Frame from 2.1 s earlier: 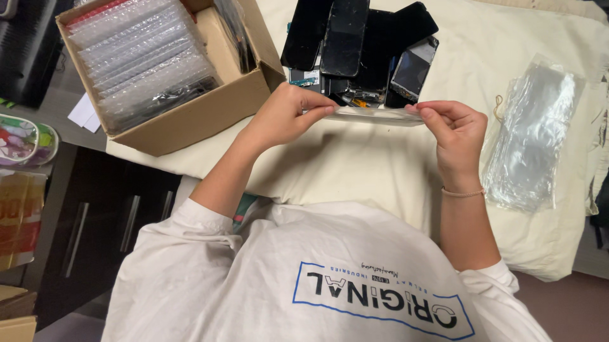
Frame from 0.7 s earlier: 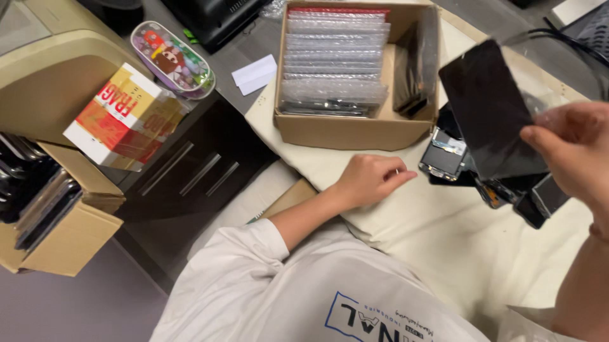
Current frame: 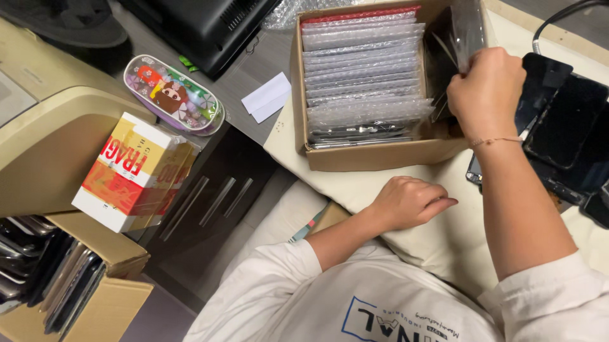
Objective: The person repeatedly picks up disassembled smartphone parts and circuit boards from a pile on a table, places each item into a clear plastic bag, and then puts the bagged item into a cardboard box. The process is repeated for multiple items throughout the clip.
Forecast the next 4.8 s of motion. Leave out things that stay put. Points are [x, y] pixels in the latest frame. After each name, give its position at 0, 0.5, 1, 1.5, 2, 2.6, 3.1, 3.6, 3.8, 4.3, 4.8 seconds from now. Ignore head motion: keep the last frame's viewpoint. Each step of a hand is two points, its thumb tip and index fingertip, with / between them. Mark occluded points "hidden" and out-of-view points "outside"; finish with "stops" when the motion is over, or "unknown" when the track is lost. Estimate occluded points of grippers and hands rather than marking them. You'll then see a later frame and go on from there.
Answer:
black phone screen in clear bag: [465, 43] [464, 34] [467, 37] [469, 47] [465, 84] stops
black phone screen with orange flex cable: [538, 87] [538, 87] [538, 87] [538, 87] [538, 87] [538, 87] [538, 87] [538, 87] [538, 87] [517, 101] [583, 100]
clear plastic bag: hidden hidden hidden hidden hidden outside outside [548, 259] [531, 246] [482, 236] [511, 242]
left hand: [451, 201]/[439, 202] [451, 201]/[439, 202] [452, 204]/[441, 206] [453, 204]/[437, 206] [460, 213]/[454, 214] [583, 280]/[576, 275] outside [510, 220]/[504, 220] [476, 210]/[473, 207] [436, 228]/[427, 212] [461, 204]/[447, 185]
right hand: [473, 82]/[478, 90] [461, 87]/[468, 71] [461, 89]/[463, 78] [483, 75]/[507, 36] outside outside outside outside outside/[599, 264] [536, 82]/[564, 65] outside

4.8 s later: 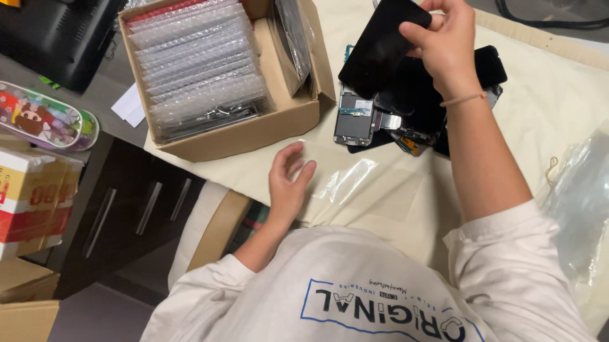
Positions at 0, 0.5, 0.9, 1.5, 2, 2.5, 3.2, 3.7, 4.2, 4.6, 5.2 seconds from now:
black phone screen with orange flex cable: [383, 48] [476, 122] [505, 171] [521, 187] [528, 196] [531, 195] [522, 190] [508, 195] [487, 201] [499, 208] [493, 209]
clear plastic bag: [360, 188] [361, 196] [354, 222] [386, 205] [400, 214] [399, 214] [405, 214] [408, 198] [436, 170] [431, 171] [433, 193]
left hand: [312, 163]/[301, 148] [309, 179]/[304, 179] [313, 193]/[307, 161] [434, 199]/[433, 199] [447, 198]/[452, 198] [452, 202]/[458, 200] [458, 200]/[453, 205] [455, 191]/[462, 187] [462, 205]/[469, 202] [471, 194]/[481, 187] [448, 190]/[484, 164]
right hand: [403, 27]/[421, 16] [515, 106]/[522, 97] [552, 167]/[557, 162] [562, 199]/[558, 184] [568, 210]/[579, 204] [573, 211]/[584, 202] [564, 205]/[575, 198] [556, 201]/[558, 193] [505, 202]/[517, 192] [514, 203]/[543, 190] [513, 202]/[547, 190]

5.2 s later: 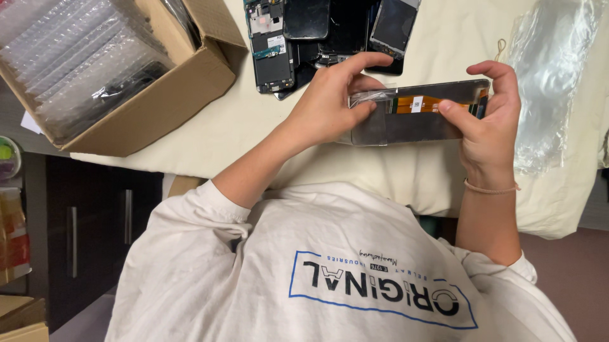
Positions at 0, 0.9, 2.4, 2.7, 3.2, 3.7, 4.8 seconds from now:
black phone screen with orange flex cable: [419, 113] [433, 111] [377, 112] [386, 111] [409, 103] [384, 102] [412, 98]
clear plastic bag: [347, 114] [338, 99] [342, 114] [352, 108] [353, 91] [367, 91] [392, 91]
left hand: [366, 107]/[391, 63] [389, 101]/[384, 103] [374, 109]/[390, 89] [366, 112]/[375, 75] [283, 50]/[354, 67] [304, 64]/[383, 76] [316, 86]/[329, 79]
right hand: [441, 99]/[471, 74] [450, 103]/[484, 83] [410, 109]/[411, 101] [421, 103]/[422, 94] [449, 101]/[444, 88] [437, 107]/[421, 92] [482, 88]/[476, 76]

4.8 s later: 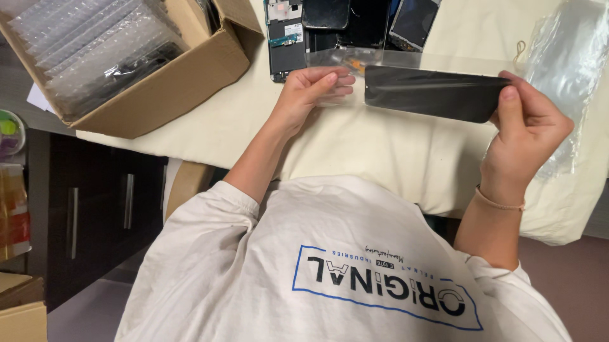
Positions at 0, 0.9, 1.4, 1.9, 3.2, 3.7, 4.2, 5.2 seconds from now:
black phone screen with orange flex cable: [434, 94] [399, 85] [413, 92] [418, 92] [407, 102] [396, 67] [359, 118] outside
clear plastic bag: [414, 85] [442, 78] [442, 82] [457, 78] [409, 103] [399, 64] [359, 115] outside
left hand: [336, 76]/[348, 70] [333, 83]/[340, 73] [397, 115]/[398, 45] [422, 82]/[427, 78] [437, 64]/[431, 76] [361, 35]/[364, 30] [362, 84]/[368, 89] [246, 109]/[254, 101]
right hand: [508, 87]/[502, 75] [565, 71]/[553, 61] [542, 63]/[525, 63] [494, 87]/[574, 5] [400, 109]/[407, 107] [467, 71]/[464, 73] [368, 118]/[371, 73] outside

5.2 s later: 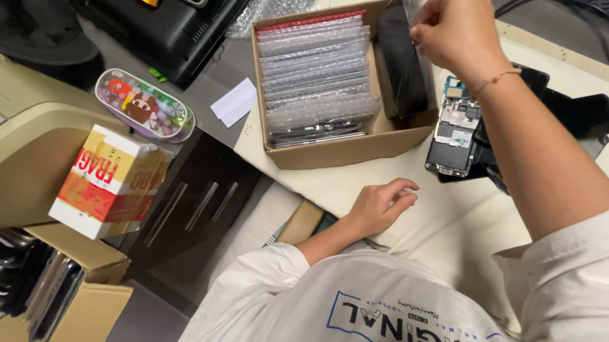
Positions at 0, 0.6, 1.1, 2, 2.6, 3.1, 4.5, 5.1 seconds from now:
black phone screen with chipped edge: [574, 116] [574, 116] [574, 116] [574, 116] [574, 116] [574, 116] [579, 128] outside
clear plastic bag: [402, 61] [394, 59] [408, 72] stops
clear plastic bag: hidden hidden hidden outside [522, 226] [479, 220] [480, 270] [480, 213]
left hand: [413, 197]/[416, 190] [407, 187]/[410, 182] [406, 196]/[409, 190] [540, 239]/[539, 234] [523, 231]/[528, 234] [456, 197]/[448, 191] outside/[558, 316] [538, 176]/[547, 187]
right hand: [417, 29]/[414, 35] [408, 50]/[407, 41] [465, 106]/[477, 86] outside outside [556, 246]/[550, 237] [603, 128]/outside outside

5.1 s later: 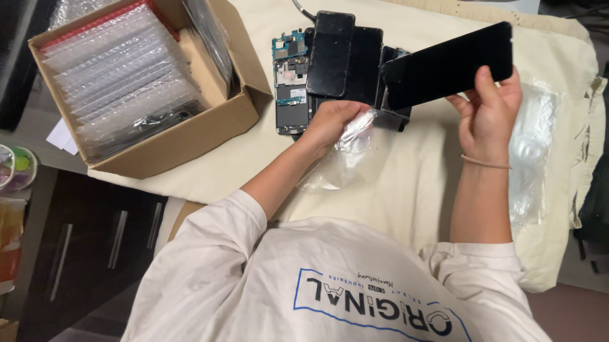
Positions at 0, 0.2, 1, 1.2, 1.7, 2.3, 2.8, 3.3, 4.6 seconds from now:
black phone screen with chipped edge: [447, 66] [432, 77] [434, 89] [424, 102] [392, 156] [425, 154] [389, 156] [374, 157] [375, 156]
clear plastic bag: [344, 154] [343, 155] [344, 150] [349, 151] [341, 161] [371, 143] [353, 146] [355, 152] [369, 150]
left hand: [358, 104]/[371, 111] [370, 115]/[376, 115] [369, 112]/[378, 116] [371, 108]/[378, 114] [378, 150]/[388, 133] [268, 77]/[321, 129] [315, 104]/[379, 127] [312, 104]/[379, 124] [307, 103]/[367, 125]
right hand: [480, 68]/[487, 59] [461, 77]/[470, 67] [462, 88]/[472, 77] [451, 98]/[459, 88] [408, 162]/[409, 138] [441, 157]/[442, 138] [432, 153]/[412, 135] [406, 164]/[404, 151] [429, 155]/[431, 149]

